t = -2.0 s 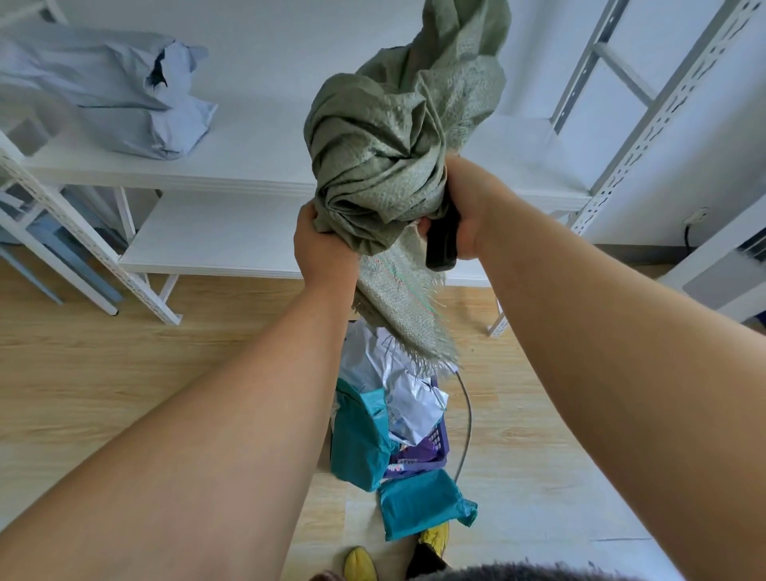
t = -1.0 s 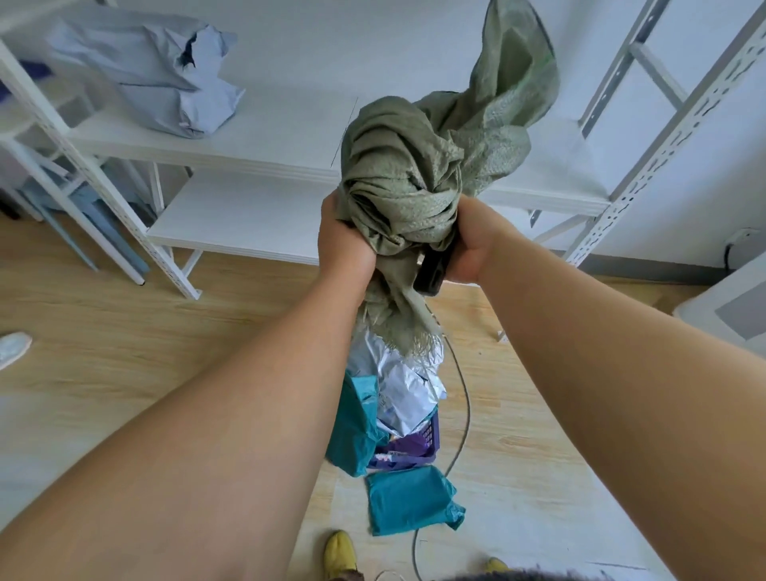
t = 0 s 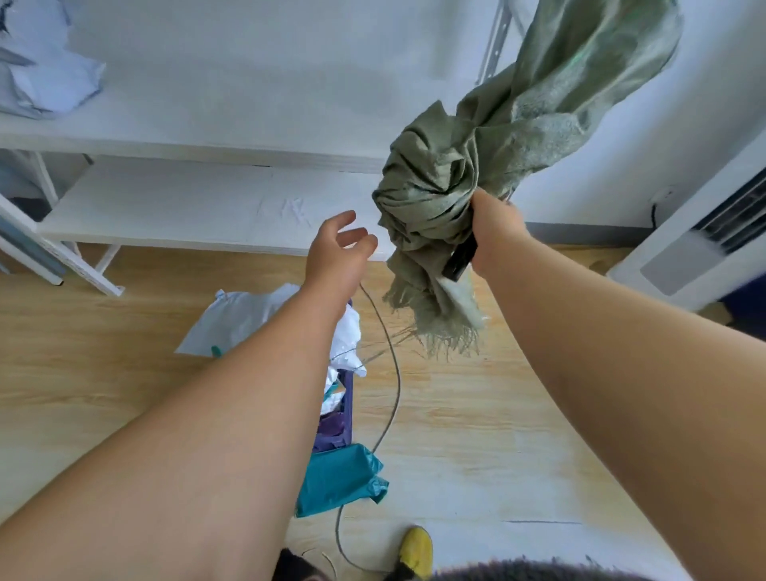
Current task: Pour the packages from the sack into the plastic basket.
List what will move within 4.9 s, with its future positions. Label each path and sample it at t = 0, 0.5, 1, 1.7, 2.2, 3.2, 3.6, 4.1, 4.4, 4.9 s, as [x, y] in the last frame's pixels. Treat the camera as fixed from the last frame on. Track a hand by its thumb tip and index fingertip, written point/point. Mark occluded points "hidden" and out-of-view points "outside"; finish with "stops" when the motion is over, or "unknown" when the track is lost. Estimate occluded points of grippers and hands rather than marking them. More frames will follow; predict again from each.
green woven sack: [461, 174] [476, 221] [464, 211] [524, 221] [489, 276] [459, 331] [461, 340] [473, 340] [478, 340] [483, 345]
black utility knife: [460, 258] [477, 297] [465, 283] [527, 280] [510, 289] [474, 334] [433, 343] [457, 338] [459, 340] [466, 342]
pale gray plastic mailer: hidden hidden hidden hidden [435, 356] [435, 356] [435, 356] [435, 356] [455, 354] [415, 347]
left hand: [372, 236]/[356, 212] [436, 262]/[411, 229] [430, 246]/[410, 211] [493, 250]/[470, 227] [461, 298]/[446, 276] [425, 358]/[418, 344] [419, 361]/[410, 351] [436, 376]/[431, 362] [438, 365]/[424, 363] [383, 337]/[370, 332]
right hand: [462, 189]/[479, 199] [471, 247]/[469, 255] [454, 235]/[441, 247] [518, 248]/[519, 252] [498, 298]/[503, 297] [467, 351]/[479, 341] [445, 346]/[442, 333] [469, 348]/[467, 335] [471, 350]/[469, 338] [474, 352]/[474, 343]

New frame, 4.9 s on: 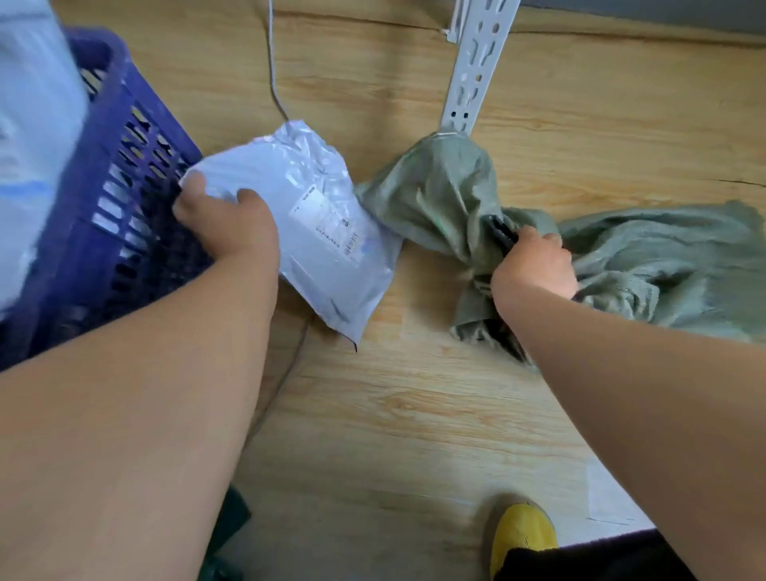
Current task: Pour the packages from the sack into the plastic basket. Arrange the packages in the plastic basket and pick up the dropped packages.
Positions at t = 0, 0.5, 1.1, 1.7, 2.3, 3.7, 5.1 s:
green woven sack: [557, 246] [342, 279] stops
black utility knife: [503, 234] [281, 185] outside hidden outside outside outside
pale gray plastic mailer: [311, 228] outside hidden hidden hidden hidden hidden
left hand: [241, 194]/[208, 178] [74, 26]/outside unknown
right hand: [524, 264]/[526, 239] [206, 205]/[283, 164] outside unknown

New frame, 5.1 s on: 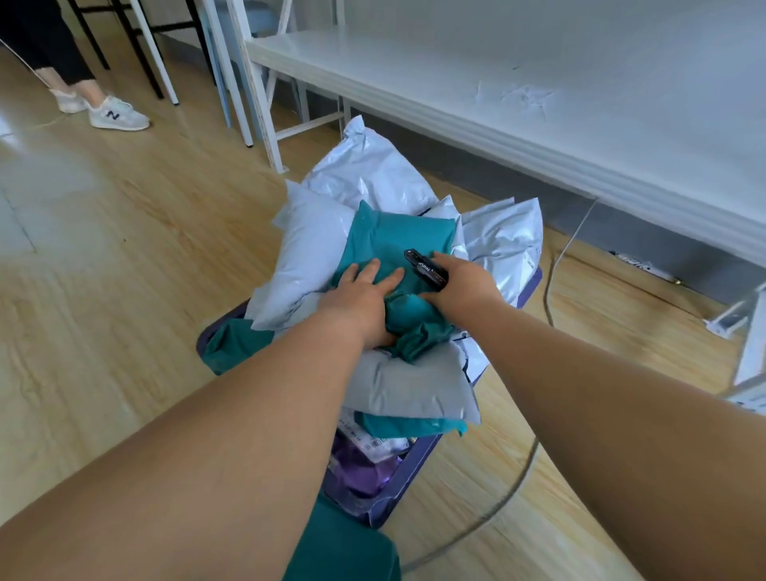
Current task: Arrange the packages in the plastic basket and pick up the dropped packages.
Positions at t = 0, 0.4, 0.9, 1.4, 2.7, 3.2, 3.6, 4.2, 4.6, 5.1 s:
black utility knife: [426, 270] [421, 253] [407, 266] [412, 276] [450, 531] [410, 537] [450, 517] [632, 470] [755, 432] [731, 325]
teal plastic mailer: [395, 264] [395, 280] [392, 262] [386, 258] [361, 259] stops
teal plastic mailer: [341, 547] [341, 547] [341, 547] [341, 547] [341, 547] outside outside [592, 522] [652, 433] [607, 349]
left hand: [399, 336]/[401, 264] [388, 286]/[398, 267] [367, 317]/[380, 254] [363, 320]/[377, 251] [326, 563]/[337, 542] [347, 580]/outside outside [562, 517]/[544, 516] [598, 427]/[557, 410] [445, 345]/[464, 304]
right hand: [420, 294]/[429, 251] [421, 275]/[412, 255] [405, 287]/[411, 247] [415, 301]/[414, 257] [428, 523]/[436, 533] [388, 532]/[387, 540] [428, 537]/[438, 539] [595, 488]/[614, 495] [677, 432]/[678, 444] [658, 347]/[672, 351]

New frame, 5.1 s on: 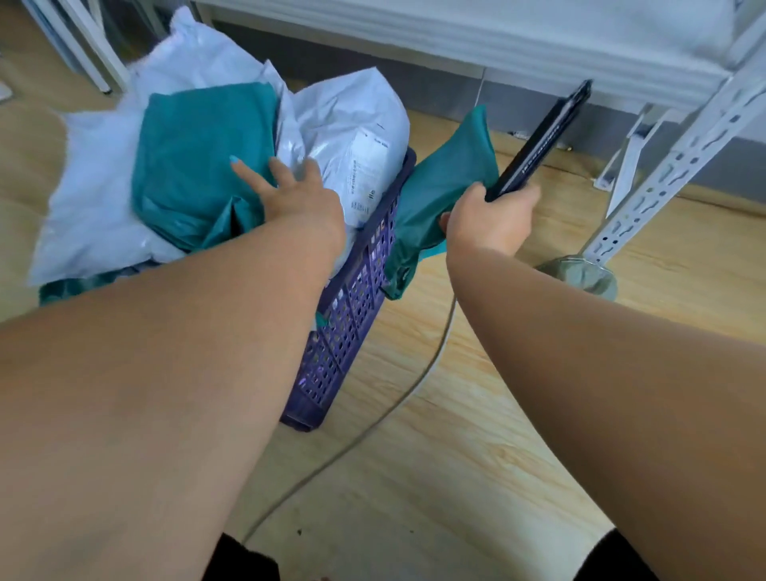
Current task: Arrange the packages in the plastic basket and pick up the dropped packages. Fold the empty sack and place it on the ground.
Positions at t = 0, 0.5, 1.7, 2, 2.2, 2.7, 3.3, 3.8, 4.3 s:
green woven sack: [580, 278] [580, 278] [580, 278] [580, 278] [580, 278] [687, 396] [651, 403] [661, 417] [668, 420]
black utility knife: [536, 146] [479, 77] [362, 169] [421, 171] [531, 227] [708, 368] [703, 367] [697, 367] outside
teal plastic mailer: [437, 198] [406, 176] [367, 198] [389, 235] [372, 203] stops
left hand: [301, 236]/[321, 194] [296, 226]/[316, 190] [324, 218]/[323, 190] [370, 171]/[375, 121] [492, 245]/[508, 230] [583, 377]/[592, 364] [649, 375]/[633, 341] [677, 390]/[669, 371] [710, 378]/[717, 366]
right hand: [485, 186]/[499, 187] [437, 145]/[455, 139] [323, 187]/[347, 202] [402, 182]/[405, 204] [515, 237]/[514, 255] [671, 393]/[676, 392] [669, 357]/[660, 362] [722, 412]/[706, 381] outside

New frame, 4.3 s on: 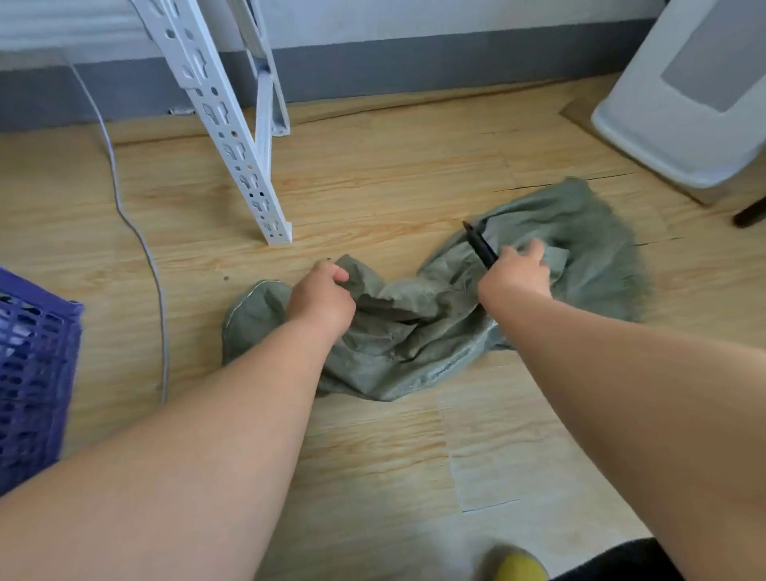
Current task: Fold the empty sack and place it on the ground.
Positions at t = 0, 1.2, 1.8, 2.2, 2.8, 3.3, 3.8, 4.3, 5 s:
green woven sack: [437, 305] [354, 210] outside outside outside outside outside outside outside
black utility knife: [481, 246] [414, 112] outside hidden hidden hidden hidden hidden hidden
left hand: [343, 294]/[348, 278] [296, 190]/[310, 138] unknown
right hand: [498, 281]/[508, 258] [379, 68]/[387, 114] outside unknown

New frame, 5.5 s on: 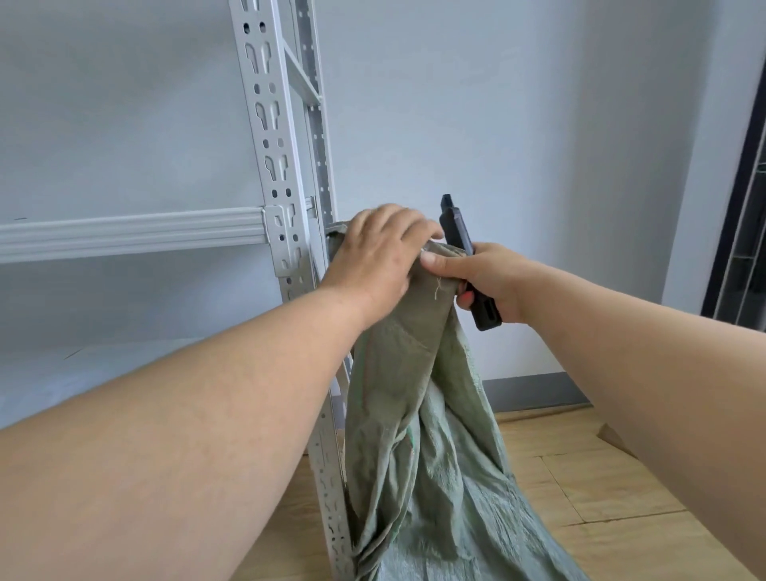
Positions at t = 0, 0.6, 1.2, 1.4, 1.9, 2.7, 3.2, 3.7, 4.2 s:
green woven sack: [419, 425] [431, 418] [466, 377] [469, 370] [501, 383] [493, 444] [552, 379] [571, 404] [543, 436]
black utility knife: [467, 261] [487, 239] [522, 232] [540, 228] [540, 235] [498, 312] [588, 270] [571, 303] [551, 325]
left hand: [403, 263]/[437, 225] [426, 235]/[421, 238] [458, 154]/[457, 160] [459, 137]/[464, 141] [430, 164]/[432, 165] [447, 254]/[460, 263] [418, 214]/[434, 212] [405, 260]/[416, 256] [493, 318]/[493, 318]
right hand: [416, 263]/[442, 267] [448, 239]/[448, 235] [470, 246]/[497, 243] [490, 233]/[507, 239] [516, 242]/[525, 238] [458, 332]/[475, 328] [571, 303]/[572, 300] [569, 325]/[571, 320] [516, 342]/[509, 330]

